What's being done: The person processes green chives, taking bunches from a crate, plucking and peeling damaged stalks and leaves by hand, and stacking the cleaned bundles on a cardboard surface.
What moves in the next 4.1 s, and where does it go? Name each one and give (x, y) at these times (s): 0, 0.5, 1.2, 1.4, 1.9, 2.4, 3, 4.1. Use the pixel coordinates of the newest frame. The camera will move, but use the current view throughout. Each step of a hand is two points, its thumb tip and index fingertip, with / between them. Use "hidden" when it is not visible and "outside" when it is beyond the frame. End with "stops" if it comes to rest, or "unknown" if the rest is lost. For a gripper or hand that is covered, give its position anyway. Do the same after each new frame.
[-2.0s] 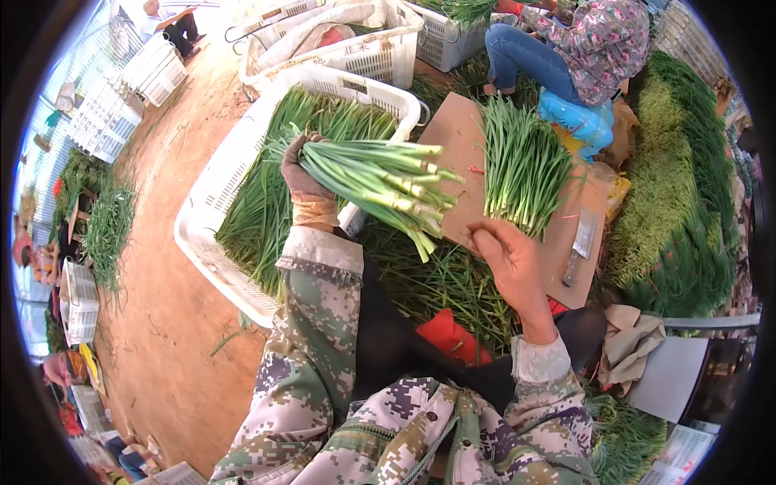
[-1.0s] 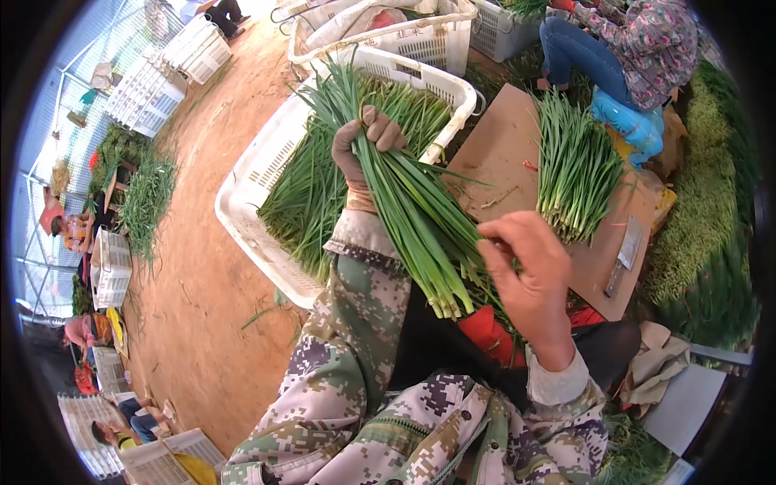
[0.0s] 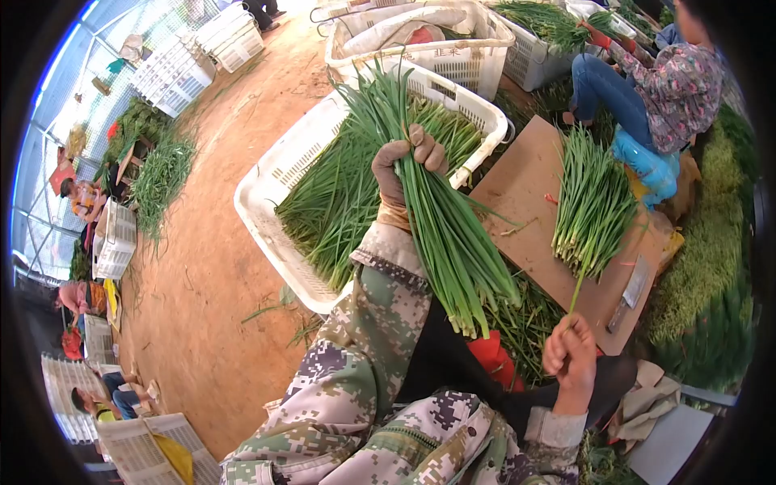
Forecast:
bunch of green chives: (429, 206) (454, 209) (477, 203) (471, 192) (440, 216) (442, 222) (434, 221) (455, 227)
left hand: (399, 142)/(413, 136) (436, 146)/(467, 133) (471, 167)/(490, 160) (466, 163)/(478, 162) (393, 148)/(400, 156) (401, 148)/(406, 159) (386, 151)/(394, 159) (413, 149)/(420, 153)
right hand: (564, 330)/(564, 331) (527, 217)/(526, 204) (525, 148)/(519, 151) (588, 160)/(574, 161) (504, 350)/(505, 340) (519, 270)/(532, 245) (528, 346)/(528, 338) (586, 292)/(576, 304)

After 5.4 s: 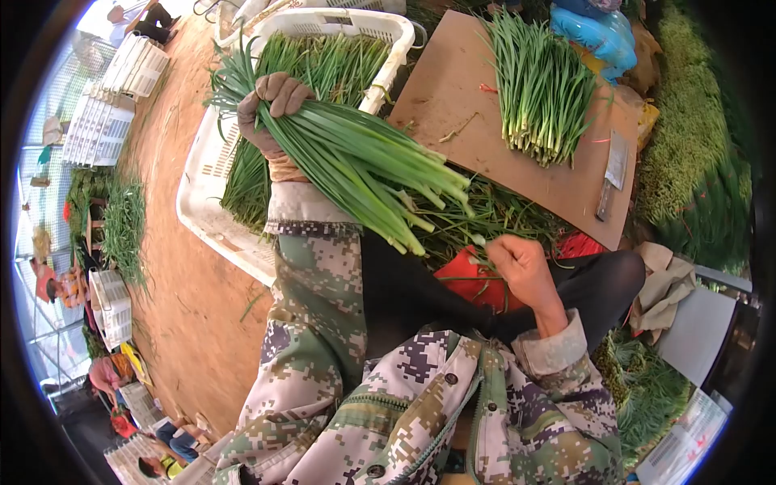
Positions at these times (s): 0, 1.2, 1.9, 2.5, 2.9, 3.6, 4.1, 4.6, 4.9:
bunch of green chives: (339, 148) (349, 139) (356, 120) (368, 108) (353, 110) (352, 113) stops
left hand: (247, 95)/(255, 96) (260, 95)/(266, 93) (278, 91)/(284, 88) (292, 89)/(301, 87) (300, 86)/(311, 86) (311, 72)/(322, 71) (325, 69)/(325, 74) stops
right hand: (486, 253)/(487, 258) (458, 172)/(457, 147) (491, 147)/(481, 151) (446, 158)/(442, 171) (455, 155)/(455, 178) (487, 155)/(474, 165) (478, 175)/(477, 202) (467, 158)/(471, 178) (496, 173)/(495, 199)

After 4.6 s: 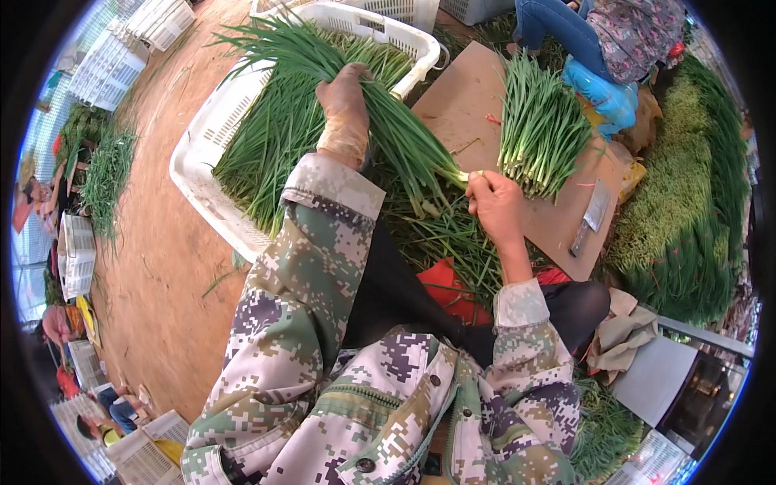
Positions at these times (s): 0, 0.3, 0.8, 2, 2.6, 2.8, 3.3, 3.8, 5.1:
bunch of green chives: (378, 115) (382, 115) (379, 124) (377, 108) (378, 109) (371, 112) (369, 90) (384, 103) (372, 134)
left hand: (358, 64)/(358, 68) (363, 66)/(359, 71) (356, 67)/(362, 70) (322, 60)/(327, 65) (328, 61)/(333, 65) (326, 62)/(331, 67) (299, 72)/(310, 72) (302, 78)/(312, 78) (300, 96)/(309, 102)
right hand: (473, 174)/(472, 193) (498, 191)/(492, 213) (538, 213)/(531, 228) (485, 128)/(477, 140) (435, 170)/(444, 159) (450, 190)/(453, 189) (498, 289)/(502, 287) (506, 136)/(498, 132) (486, 179)/(483, 178)

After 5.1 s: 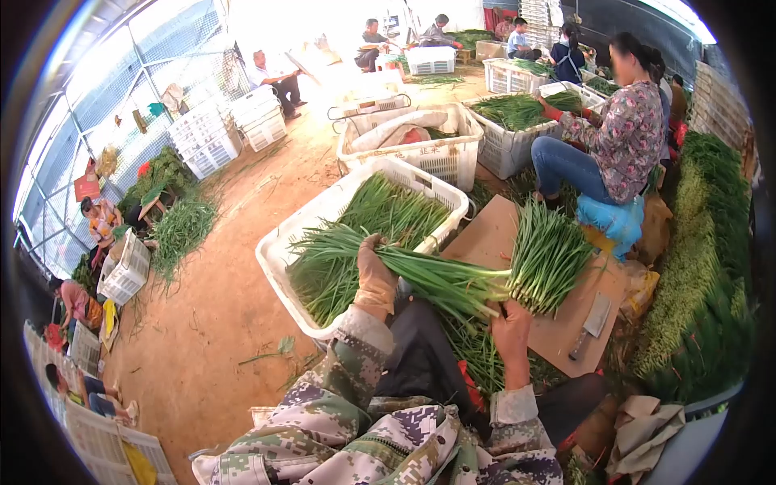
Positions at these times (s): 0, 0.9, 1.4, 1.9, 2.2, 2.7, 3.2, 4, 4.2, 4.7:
bunch of green chives: (418, 269) (432, 276) (398, 231) (429, 244) (438, 248) (450, 253) (432, 248) (430, 242) (435, 246) (431, 255)
left hand: (375, 235)/(380, 240) (395, 238)/(402, 241) (336, 206)/(350, 203) (376, 219)/(393, 216) (384, 219)/(396, 220) (388, 217)/(396, 220) (374, 218)/(387, 217) (372, 211)/(383, 213) (376, 213)/(387, 214) (378, 217)/(386, 221)
right hand: (494, 304)/(493, 304) (540, 354)/(537, 360) (495, 412)/(503, 411) (538, 286)/(548, 271) (531, 282)/(539, 264) (540, 278)/(532, 283) (593, 320)/(589, 319) (508, 283)/(536, 260) (503, 273)/(519, 254) (557, 276)/(544, 275)

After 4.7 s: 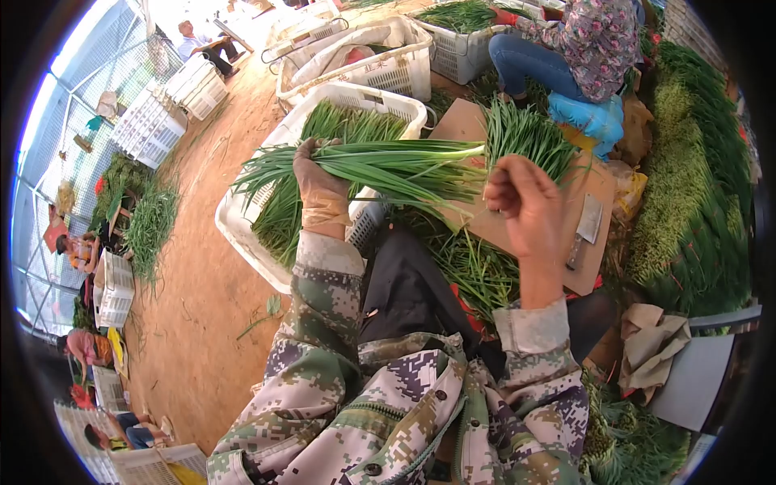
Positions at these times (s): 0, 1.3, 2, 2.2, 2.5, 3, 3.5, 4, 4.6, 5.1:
bunch of green chives: (373, 166) (372, 161) (381, 164) (382, 171) (378, 157) (352, 116) (395, 144) (385, 163) (387, 168) (388, 181)
left hand: (308, 141)/(317, 142) (300, 149)/(310, 144) (310, 136)/(316, 137) (319, 135)/(323, 139) (317, 135)/(325, 134) (284, 114)/(301, 100) (321, 126)/(342, 117) (316, 120)/(321, 129) (319, 122)/(322, 131) (325, 129)/(329, 136)
right hand: (513, 161)/(497, 162) (487, 231)/(500, 237) (444, 176)/(442, 160) (460, 187)/(459, 181) (529, 193)/(522, 196) (477, 277)/(482, 271) (408, 205)/(405, 211) (489, 252)/(476, 244) (467, 242)/(465, 243) (488, 269)/(485, 287)

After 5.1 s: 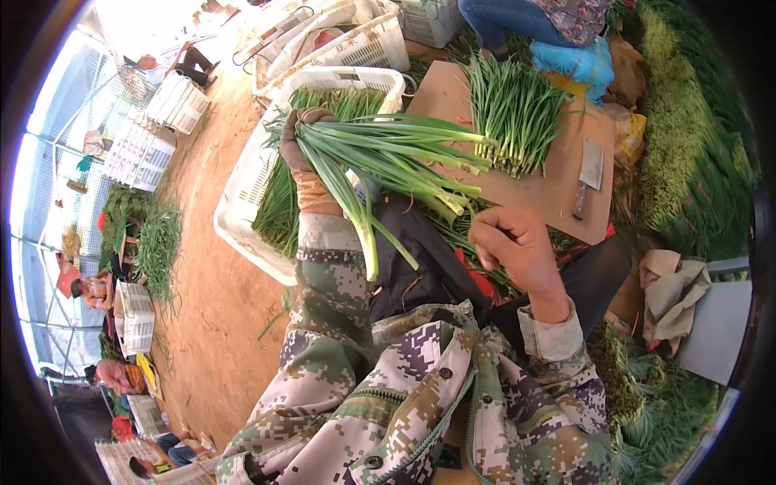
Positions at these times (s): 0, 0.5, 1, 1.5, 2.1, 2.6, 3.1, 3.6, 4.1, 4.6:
bunch of green chives: (366, 154) (367, 148) (362, 173) (373, 181) (376, 188) (372, 188) (362, 195) (361, 199) (362, 201) (353, 188)
left hand: (291, 115)/(296, 121) (298, 112)/(304, 118) (283, 122)/(289, 131) (281, 124)/(290, 138) (286, 128)/(294, 138) (283, 130)/(292, 139) (280, 141)/(293, 152) (286, 137)/(296, 153) (281, 135)/(290, 150) (296, 126)/(307, 143)
right hand: (479, 228)/(480, 248) (435, 189)/(415, 198) (475, 406)/(458, 404) (438, 198)/(430, 176) (459, 213)/(450, 201) (492, 210)/(492, 194) (509, 206)/(508, 211) (535, 212)/(521, 214) (521, 221)/(519, 207) (494, 237)/(491, 232)

